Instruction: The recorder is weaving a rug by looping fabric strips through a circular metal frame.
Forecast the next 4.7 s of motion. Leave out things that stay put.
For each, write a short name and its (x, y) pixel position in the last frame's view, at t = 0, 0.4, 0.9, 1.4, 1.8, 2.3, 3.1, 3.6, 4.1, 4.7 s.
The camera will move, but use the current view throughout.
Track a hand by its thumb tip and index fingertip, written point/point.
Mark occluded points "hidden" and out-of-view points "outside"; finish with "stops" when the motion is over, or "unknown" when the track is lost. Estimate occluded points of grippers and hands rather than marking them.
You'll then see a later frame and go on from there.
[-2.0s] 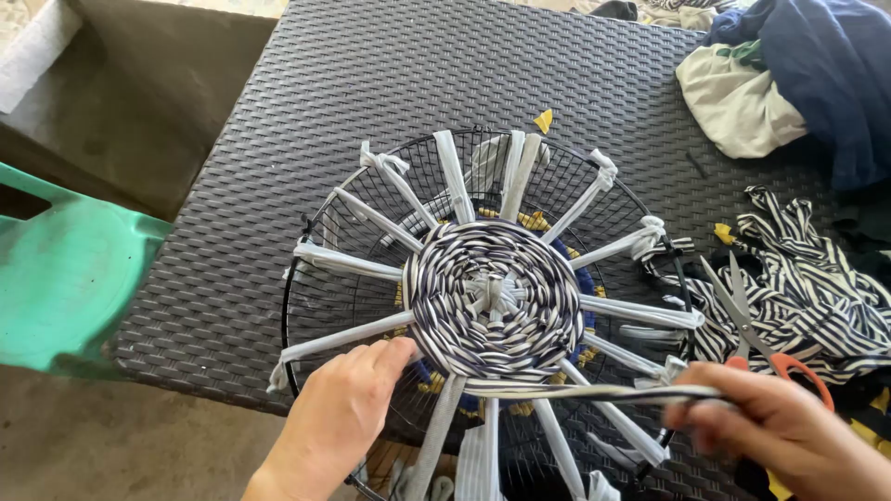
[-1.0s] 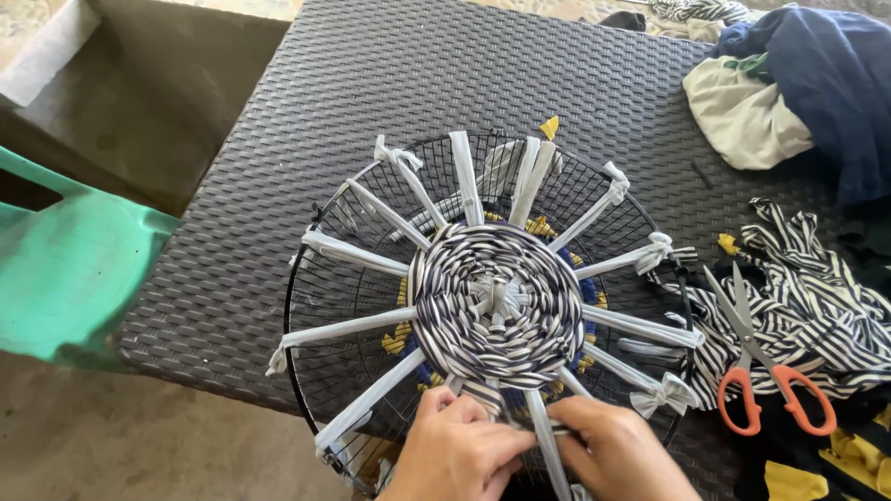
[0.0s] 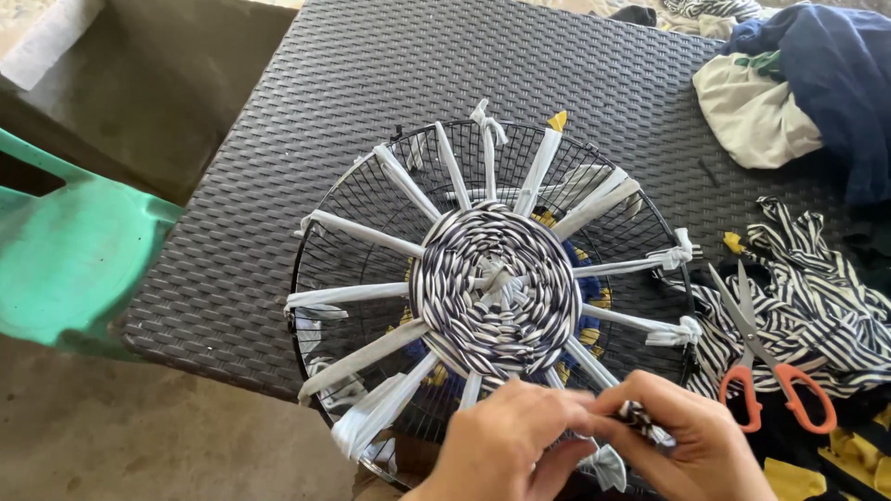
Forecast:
orange-handled scissors: (757, 352) (757, 352) (757, 352) (757, 352) (757, 352) (757, 352) (757, 352) (757, 352) (757, 352) (694, 384)
short black-and-white striped fabric strip: (626, 415) (528, 390) (528, 404) (529, 400) (564, 391) (574, 384) (545, 374) (545, 381) (545, 392) (545, 392)
long black-and-white striped fabric strip: hidden hidden hidden hidden hidden hidden hidden (749, 271) (550, 346) (587, 362)
left hand: (579, 439)/(575, 421) (525, 432)/(522, 431) (512, 482)/(500, 458) (462, 444)/(441, 431) (568, 418)/(562, 383) (544, 408)/(537, 397) (517, 384)/(520, 365) (584, 414)/(595, 371) (375, 304)/(425, 310) (426, 335)/(475, 349)
right hand: (600, 427)/(603, 413) (564, 432)/(549, 394) (573, 427)/(572, 412) (592, 423)/(598, 413) (581, 418)/(576, 390) (670, 364)/(681, 342) (766, 329)/(808, 303) (709, 319)/(695, 311) (728, 348)/(739, 323) (668, 391)/(701, 371)

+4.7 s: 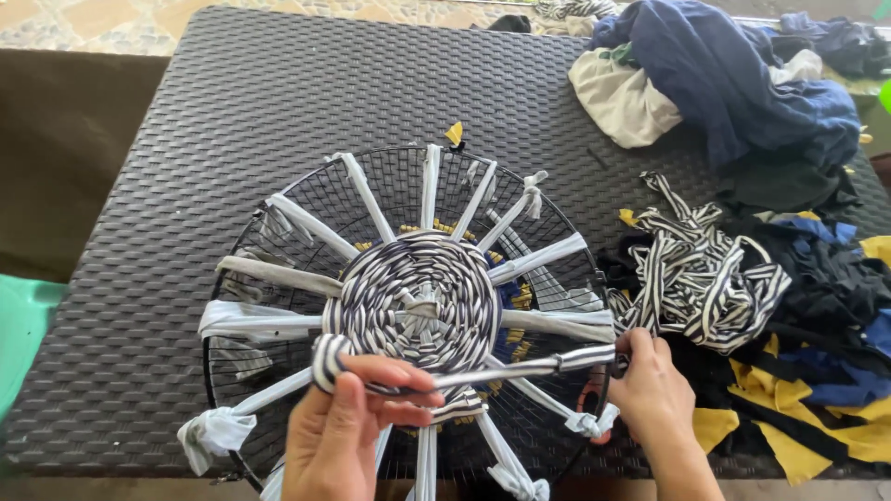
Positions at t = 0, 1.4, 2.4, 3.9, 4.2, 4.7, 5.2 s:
orange-handled scissors: (613, 365) (743, 397) stops
long black-and-white striped fabric strip: (501, 370) (457, 350) (450, 321) (727, 292) (572, 376) (474, 424) (508, 395)
left hand: (340, 376)/(395, 379) (252, 362)/(285, 382) (254, 351)/(301, 348) (665, 352)/(696, 325) (571, 430)/(568, 344) (372, 343)/(380, 336) (480, 415)/(479, 404)
right hand: (599, 374)/(624, 348) (602, 365)/(596, 345) (560, 349)/(581, 345) (698, 336)/(733, 276) (566, 395)/(576, 370) (463, 458)/(459, 410) (540, 371)/(526, 356)

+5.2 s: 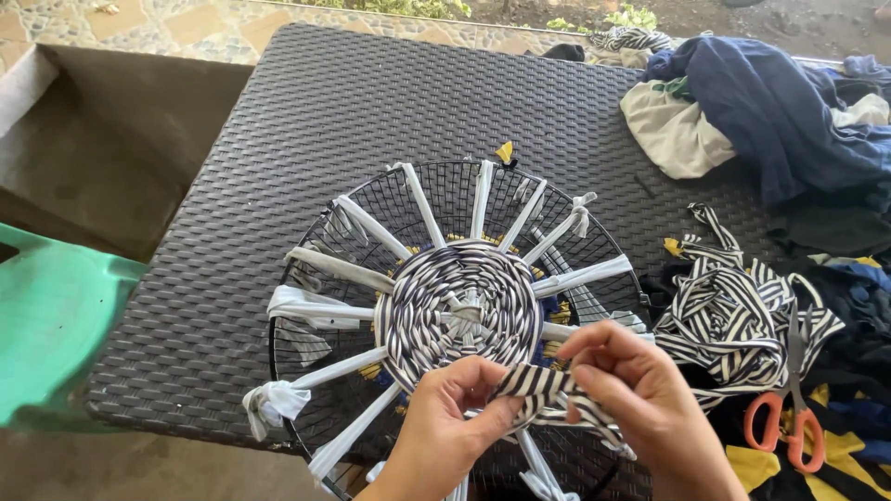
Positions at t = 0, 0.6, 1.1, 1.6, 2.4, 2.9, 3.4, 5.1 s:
orange-handled scissors: (792, 387) (792, 387) (792, 387) (788, 378) (544, 417) (546, 416) (539, 433) hidden
long black-and-white striped fabric strip: (546, 390) (544, 386) (528, 414) (514, 414) (512, 393) (514, 390) (506, 392) (502, 395)
left hand: (519, 404)/(518, 395) (517, 371)/(509, 366) (483, 354)/(483, 307) (464, 345)/(475, 306) (495, 346)/(473, 277) (497, 356)/(455, 285) (471, 329)/(482, 323) (468, 329)/(486, 293)
right hand: (578, 370)/(565, 355) (593, 387)/(591, 384) (766, 358)/(779, 372) (807, 421)/(822, 399) (566, 443)/(547, 451) (572, 442)/(550, 442) (579, 477)/(542, 456) unknown

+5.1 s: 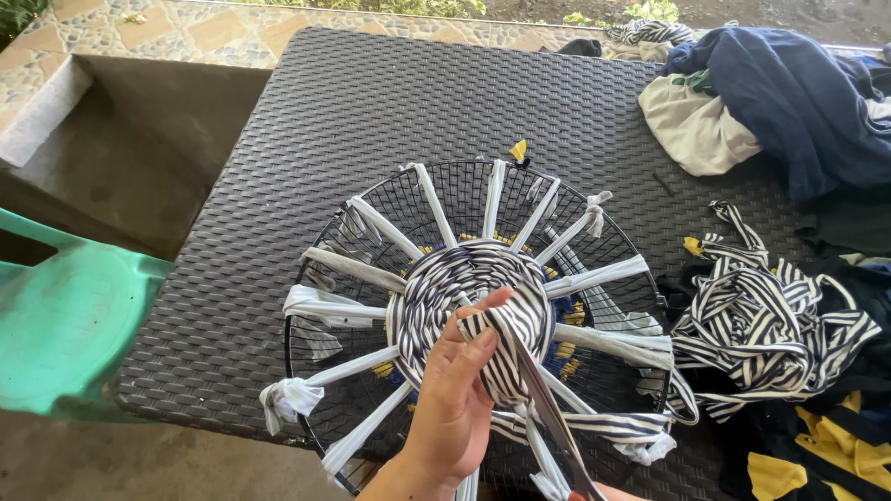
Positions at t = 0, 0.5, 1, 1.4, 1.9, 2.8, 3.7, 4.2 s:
orange-handled scissors: hidden hidden (592, 430) (674, 365) (780, 286) (622, 368) (620, 357) (696, 357)
long black-and-white striped fabric strip: (522, 397) (526, 401) (545, 399) (580, 425) (572, 402) (537, 406) (559, 408) (574, 396)
left hand: (487, 330)/(505, 294) (509, 349)/(509, 334) (538, 377)/(526, 363) (579, 429)/(573, 413) (553, 386)/(555, 363) (470, 355)/(472, 342) (531, 409)/(551, 409) (562, 419)/(564, 391)

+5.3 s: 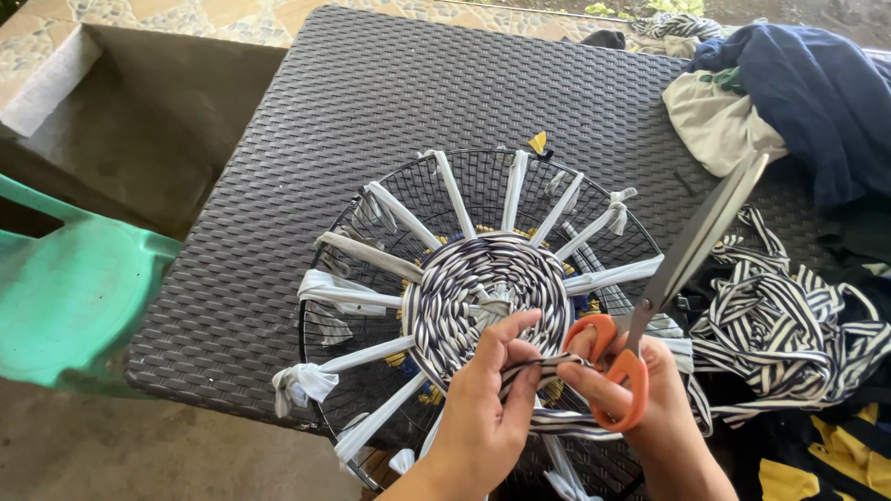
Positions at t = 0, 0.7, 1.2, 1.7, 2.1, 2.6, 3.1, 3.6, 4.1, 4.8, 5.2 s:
orange-handled scissors: (642, 317) (625, 291) (635, 313) (610, 308) (594, 351) (558, 380) (565, 383) (566, 382) (557, 327) (558, 319) (558, 320)
long black-and-white striped fabric strip: (557, 404) (543, 368) (543, 380) (539, 381) (519, 402) (512, 407) (517, 408) (519, 408) (517, 387) (524, 375) (523, 375)
left hand: (537, 371)/(533, 319) (531, 344)/(532, 345) (525, 345)/(540, 352) (547, 365)/(548, 356) (504, 334)/(507, 330) (511, 336)/(512, 330) (513, 338)/(514, 334) (519, 346)/(518, 339) (508, 262)/(511, 260) (515, 254)/(516, 255) (513, 258)/(512, 256)
right hand: (563, 371)/(579, 375) (573, 343)/(569, 332) (567, 363)/(570, 360) (564, 366)/(560, 355) (606, 422)/(561, 369) (581, 465)/(575, 430) (586, 459)/(596, 442) (591, 468)/(595, 444) (571, 365)/(566, 373) (554, 353)/(569, 358) (555, 353)/(576, 365)

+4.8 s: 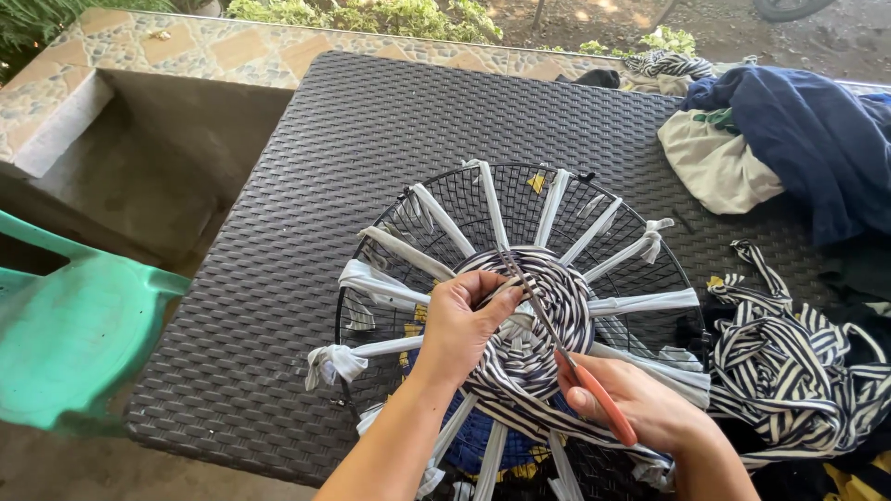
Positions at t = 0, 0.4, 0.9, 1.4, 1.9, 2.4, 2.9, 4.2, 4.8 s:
orange-handled scissors: (565, 359) (565, 359) (569, 364) (652, 356) (694, 286) (695, 278) stops
long black-and-white striped fabric strip: (532, 415) (531, 415) (533, 415) (543, 419) (548, 420) (568, 410) (669, 394) (642, 390) (648, 392)
left hand: (519, 292)/(520, 292) (517, 295)/(516, 293) (512, 292)/(515, 291) (512, 291)/(514, 291) (512, 293)/(515, 293) (570, 340)/(566, 327) (531, 410)/(542, 395) (519, 401)/(513, 387) (515, 404)/(519, 397)
right hand: (562, 393)/(577, 395) (563, 392)/(583, 402) (567, 392)/(584, 416) (633, 355)/(627, 356) (705, 321)/(736, 313) (593, 339)/(599, 322) (711, 319)/(717, 326) (535, 400)/(538, 389) (539, 401)/(545, 392)

